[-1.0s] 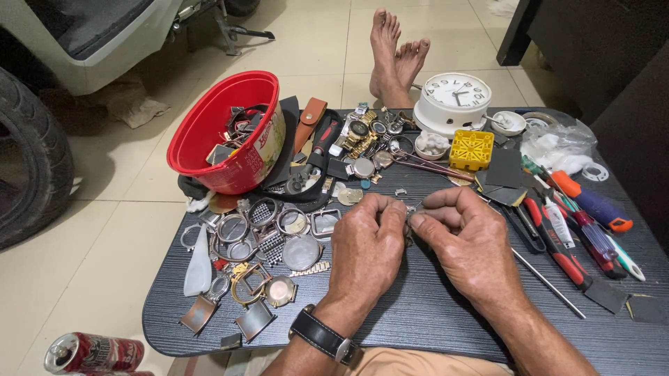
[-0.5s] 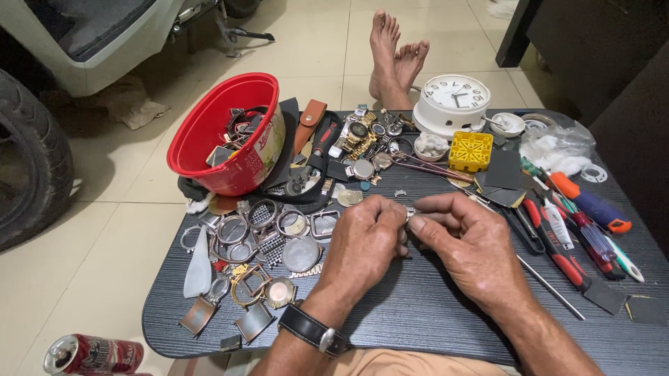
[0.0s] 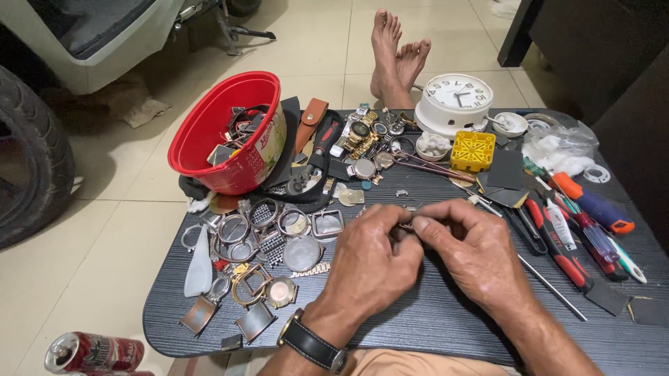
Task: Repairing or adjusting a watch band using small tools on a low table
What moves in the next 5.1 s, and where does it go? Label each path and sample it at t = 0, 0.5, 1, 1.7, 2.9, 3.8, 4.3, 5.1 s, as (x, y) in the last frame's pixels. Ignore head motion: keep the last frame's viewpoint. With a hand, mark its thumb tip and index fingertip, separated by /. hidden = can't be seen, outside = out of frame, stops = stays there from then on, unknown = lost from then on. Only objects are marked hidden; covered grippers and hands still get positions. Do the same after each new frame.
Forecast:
metal watch band: (406, 227) (417, 235) (417, 237) (420, 238) (413, 214) (423, 237) (431, 233) (404, 231)
small metal hammer with thin handle: (529, 267) (474, 215) (458, 219) (450, 236) (475, 215) (548, 286) stops
left hand: (408, 240)/(413, 227) (418, 243)/(414, 239) (418, 244)/(413, 242) (419, 246)/(414, 243) (412, 224)/(409, 224) (427, 253)/(430, 227) (418, 230)/(420, 236) (392, 215)/(398, 219)
right hand: (421, 229)/(417, 223) (477, 226)/(492, 222) (479, 237)/(485, 239) (469, 253)/(471, 251) (493, 229)/(499, 231) (441, 242)/(436, 228) (438, 224)/(435, 214) (423, 222)/(426, 220)

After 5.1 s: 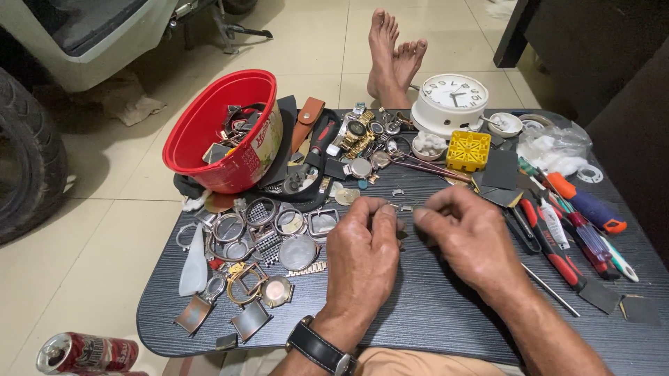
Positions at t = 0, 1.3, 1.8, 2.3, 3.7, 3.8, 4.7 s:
metal watch band: (400, 230) (407, 211) (407, 218) (407, 220) (408, 217) (408, 217) (411, 227)
left hand: (389, 214)/(394, 218) (399, 218)/(402, 220) (398, 220)/(402, 226) (395, 214)/(406, 228) (398, 221)/(405, 222) (398, 223)/(405, 223) (399, 228)/(405, 233)
right hand: (420, 221)/(422, 219) (419, 219)/(411, 207) (420, 222)/(407, 214) (420, 221)/(405, 214) (419, 211)/(415, 224) (419, 214)/(416, 227) (419, 223)/(423, 234)

